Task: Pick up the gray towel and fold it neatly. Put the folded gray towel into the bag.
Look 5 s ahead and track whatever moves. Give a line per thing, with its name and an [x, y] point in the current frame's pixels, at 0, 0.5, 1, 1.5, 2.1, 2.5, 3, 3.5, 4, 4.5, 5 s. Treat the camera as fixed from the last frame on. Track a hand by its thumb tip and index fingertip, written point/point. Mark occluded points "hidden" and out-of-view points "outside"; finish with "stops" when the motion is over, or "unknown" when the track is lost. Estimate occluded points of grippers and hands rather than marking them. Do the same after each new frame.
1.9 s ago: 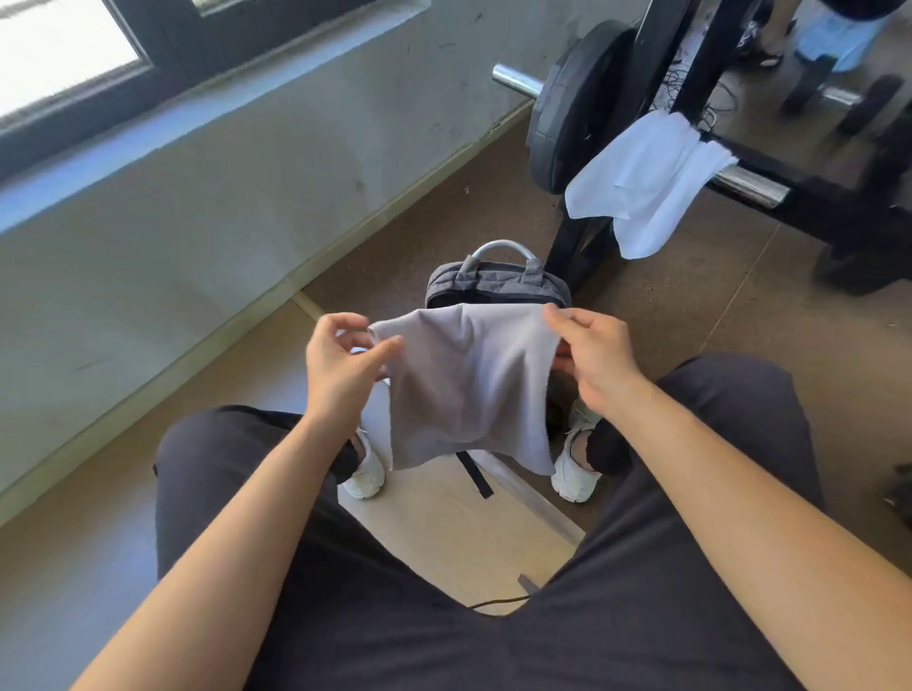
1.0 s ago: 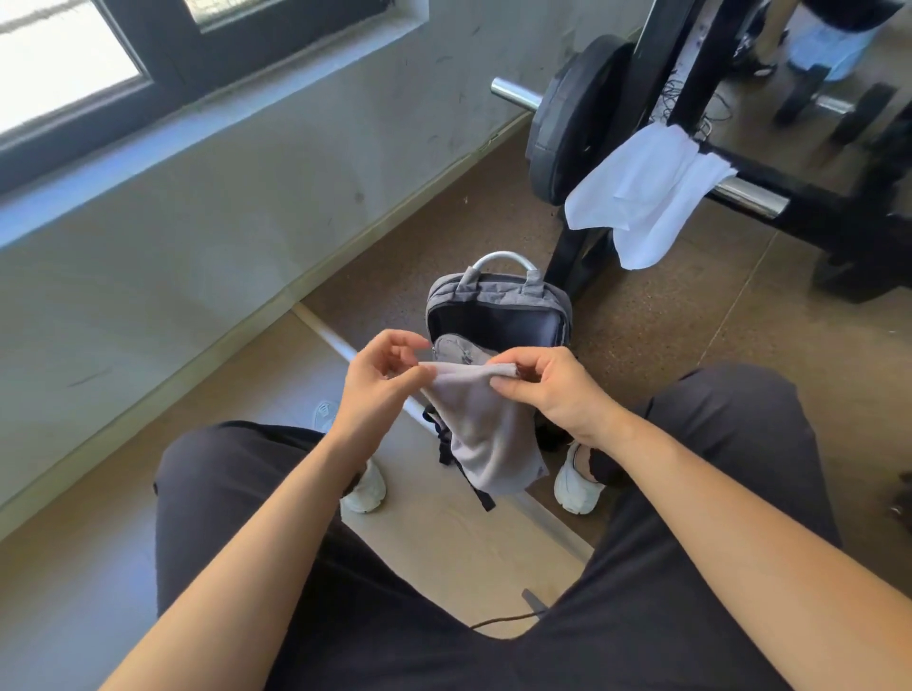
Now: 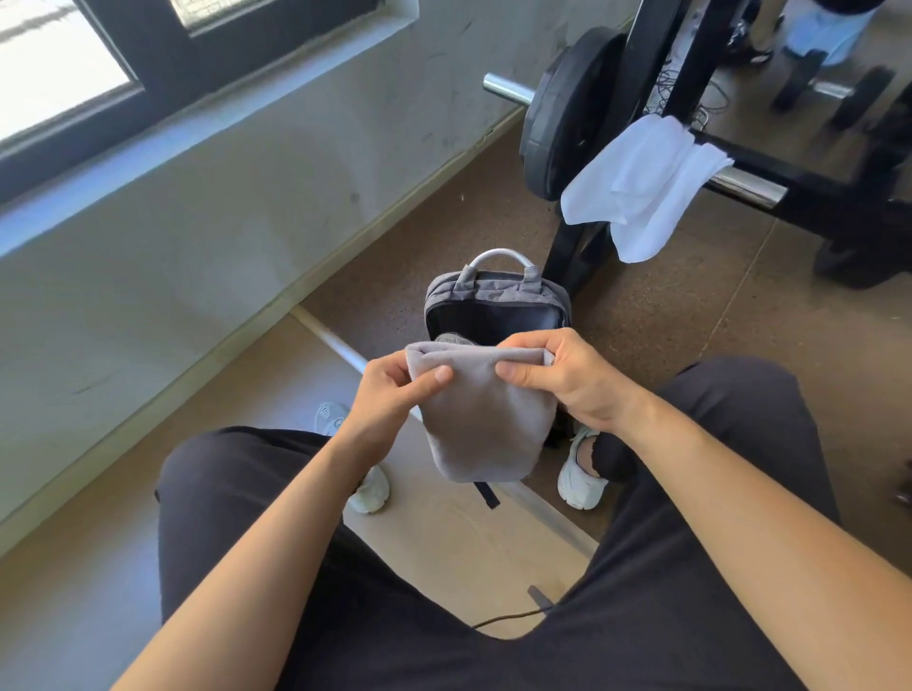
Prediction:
gray towel: [482, 406] [501, 405] [459, 395] [479, 369] [470, 387] [474, 373] [470, 361] [466, 370] [465, 391] [478, 420] [458, 378]
left hand: [453, 370]/[454, 368] [488, 412]/[494, 417] [439, 368]/[467, 370] [449, 366]/[431, 378] [446, 374]/[438, 346] [440, 373]/[440, 333] [427, 378]/[411, 323] [407, 381]/[416, 361] [406, 388]/[410, 390] [475, 460]/[470, 425] [454, 407]/[438, 393]
right hand: [497, 367]/[491, 373] [562, 301]/[539, 313] [525, 318]/[475, 352] [518, 337]/[524, 363] [506, 379]/[506, 361] [505, 351]/[482, 353] [509, 366]/[500, 336] [540, 339]/[513, 344] [492, 409]/[484, 387] [504, 427]/[485, 391] [530, 365]/[521, 344]

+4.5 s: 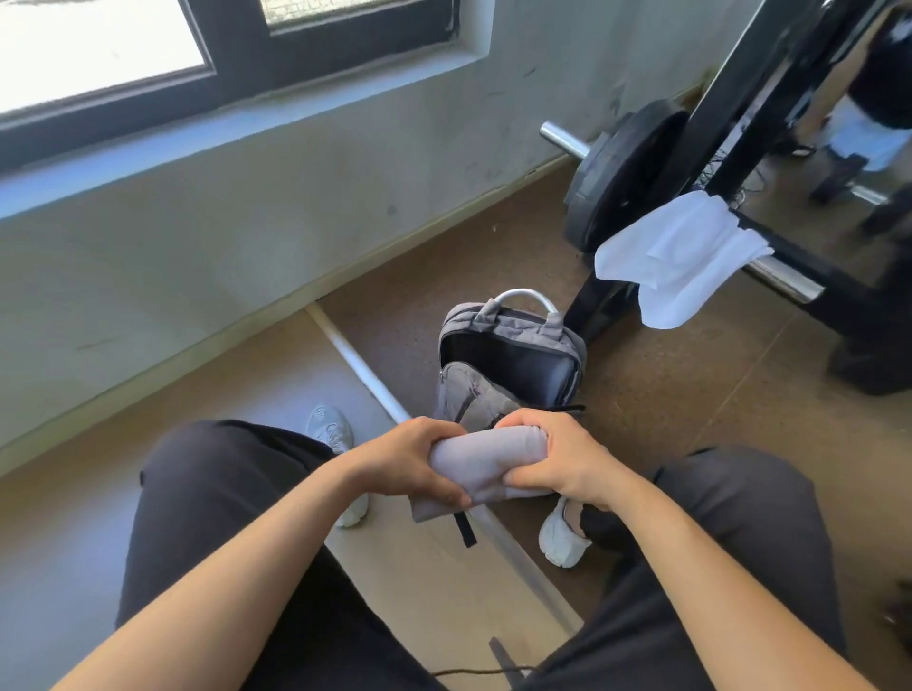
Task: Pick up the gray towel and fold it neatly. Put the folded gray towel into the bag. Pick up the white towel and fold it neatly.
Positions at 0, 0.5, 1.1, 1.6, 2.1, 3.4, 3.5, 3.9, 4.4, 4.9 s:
gray towel: [482, 463] [467, 414] [528, 343] [534, 382] [526, 393] [517, 390] [517, 390] [517, 390] [517, 390] hidden
white towel: [680, 254] [680, 254] [680, 254] [680, 254] [680, 254] [680, 254] [680, 254] [701, 241] [668, 257] [544, 355]
gray backpack with silver handle: [506, 385] [506, 385] [515, 361] [519, 357] [521, 355] [574, 309] [515, 379] stops
left hand: [470, 503]/[471, 465] [457, 443]/[443, 424] [516, 360]/[515, 340] [499, 383]/[510, 363] [514, 417]/[518, 385] [572, 308]/[582, 311] [584, 294]/[599, 295] [664, 257]/[627, 244] [624, 257]/[614, 283] [466, 296]/[492, 316]
right hand: [505, 475]/[492, 434] [540, 413]/[534, 389] [552, 391]/[561, 347] [552, 414]/[563, 345] [549, 414]/[558, 347] [589, 319]/[588, 317] [637, 297]/[642, 291] [692, 266]/[714, 271] [662, 265]/[656, 276] [593, 341]/[608, 345]

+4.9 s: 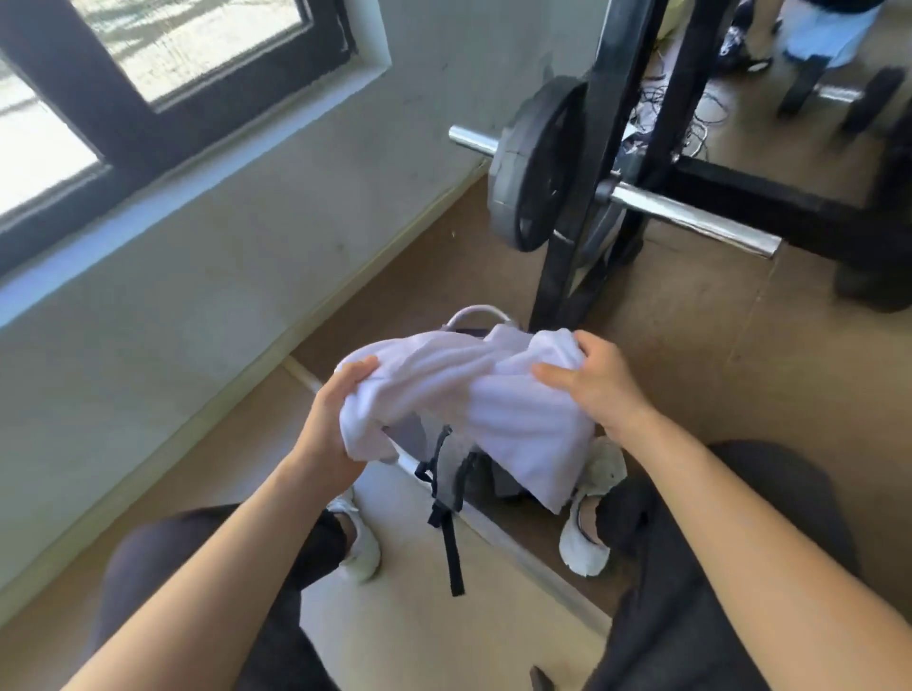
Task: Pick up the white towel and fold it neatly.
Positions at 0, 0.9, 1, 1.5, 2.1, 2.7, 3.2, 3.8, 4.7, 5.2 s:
white towel: [477, 399] [469, 551] [471, 527] [472, 454] [485, 488] [455, 517] [461, 536] [489, 476] [448, 551] [441, 554]
left hand: [375, 358]/[411, 371] [439, 561]/[460, 545] [445, 555]/[452, 545] [350, 449]/[368, 444] [365, 487]/[369, 510] [415, 499]/[384, 529] [425, 553]/[401, 564] [378, 465]/[378, 483] [427, 516]/[424, 505] [426, 505]/[440, 501]
right hand: [534, 365]/[553, 363] [462, 471]/[457, 477] [480, 449]/[478, 451] [546, 443]/[558, 452] [602, 401]/[589, 404] [469, 494]/[476, 429] [468, 475]/[474, 490] [533, 431]/[531, 427] [430, 522]/[431, 523] [432, 512]/[432, 492]

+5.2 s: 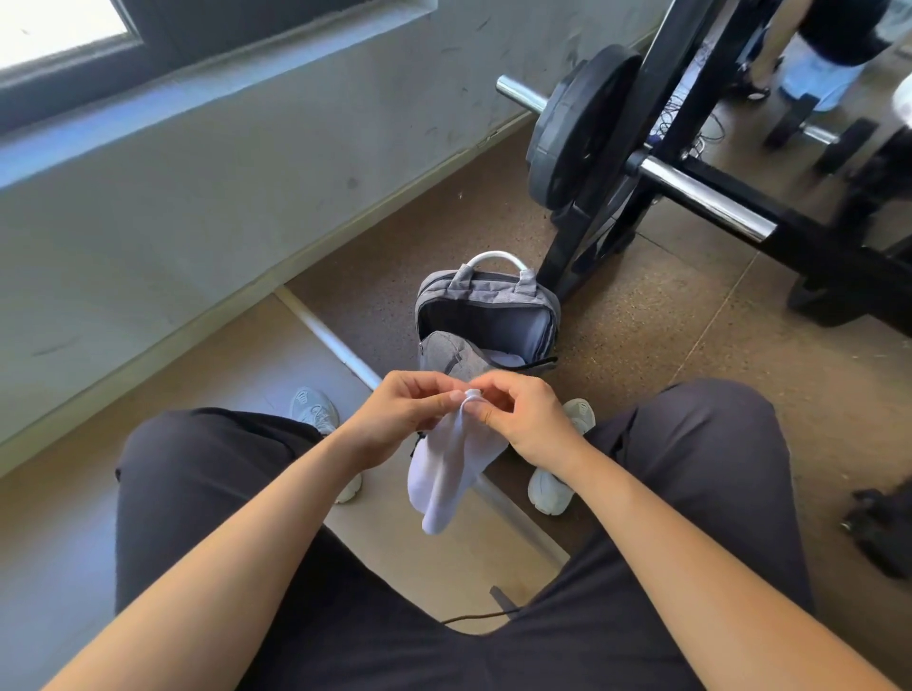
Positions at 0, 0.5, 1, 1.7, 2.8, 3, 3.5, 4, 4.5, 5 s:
white towel: [453, 453] [496, 440] [499, 439] [513, 384] [476, 379] [480, 382] [471, 436] [473, 425] [458, 411] [462, 406]
left hand: [468, 388]/[473, 394] [462, 412]/[467, 412] [450, 422]/[441, 430] [435, 405]/[412, 416] [383, 343]/[372, 359] [414, 360]/[401, 376] [468, 391]/[461, 405] [421, 400]/[435, 378] [437, 394]/[414, 388] [431, 349]/[423, 307]
right hand: [465, 401]/[465, 386] [490, 378]/[501, 390] [499, 372]/[503, 376] [608, 320]/[598, 319] [584, 337]/[575, 344] [550, 348]/[550, 354] [471, 410]/[477, 390] [489, 404]/[491, 396] [508, 387]/[514, 381] [509, 365]/[473, 356]

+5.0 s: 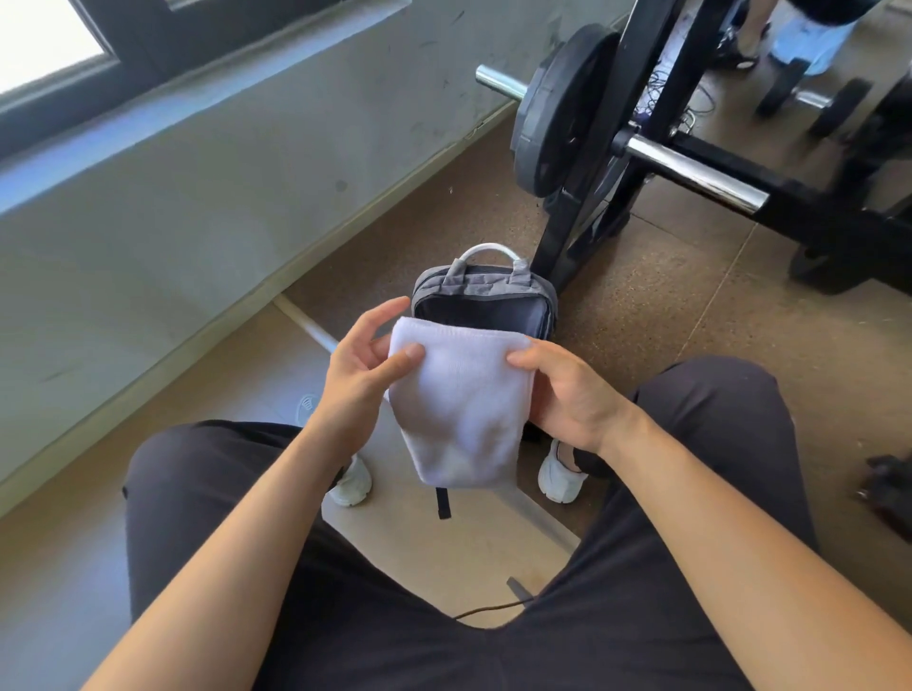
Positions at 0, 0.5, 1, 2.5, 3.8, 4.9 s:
white towel: [459, 402] [488, 387] [454, 404] [455, 382] [473, 352] [466, 423]
left hand: [424, 347]/[413, 305] [470, 421]/[475, 404] [439, 398]/[447, 375] [431, 394]/[424, 381] [430, 367]/[437, 333] [467, 425]/[473, 377]
right hand: [503, 357]/[467, 351] [569, 298]/[530, 295] [496, 361]/[480, 360] [486, 376]/[467, 377] [506, 358]/[492, 325] [491, 426]/[501, 414]

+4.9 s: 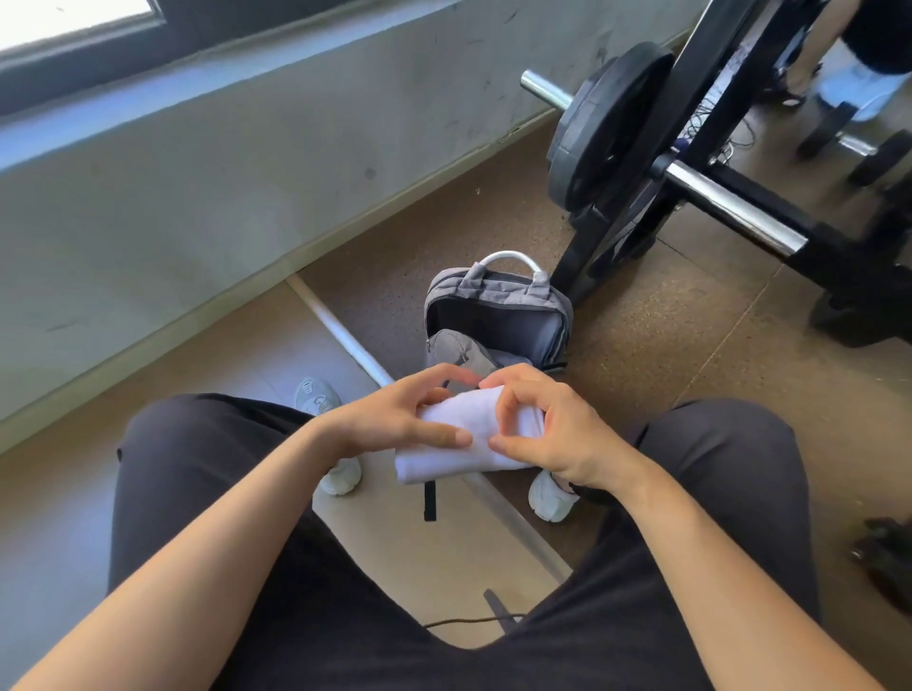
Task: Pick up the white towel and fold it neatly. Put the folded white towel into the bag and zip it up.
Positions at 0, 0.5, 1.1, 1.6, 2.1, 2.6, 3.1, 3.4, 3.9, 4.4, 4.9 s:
white towel: [467, 435] [475, 408] [517, 328] [519, 367] [511, 394] [510, 394] [517, 392] [500, 399] [509, 399] [511, 393] [501, 398]
gray backpack with silver handle: [497, 339] [497, 339] [511, 304] [514, 303] [507, 311] [503, 318] [502, 317] [503, 317] [505, 313] [506, 306] [507, 305]
left hand: [469, 437]/[480, 387] [468, 422]/[483, 359] [502, 337]/[514, 342] [489, 379]/[523, 381] [487, 401]/[507, 415] [492, 400]/[524, 403] [492, 399]/[526, 392] [475, 418]/[499, 355] [499, 415]/[506, 362] [505, 410]/[510, 359] [466, 404]/[484, 362]
right hand: [493, 440]/[505, 430] [538, 370]/[534, 355] [534, 367]/[542, 323] [535, 373]/[544, 314] [527, 383]/[534, 321] [528, 395]/[536, 325] [527, 394]/[532, 326] [527, 391]/[531, 327] [524, 389]/[535, 322] [520, 375]/[529, 325] [517, 369]/[531, 333]

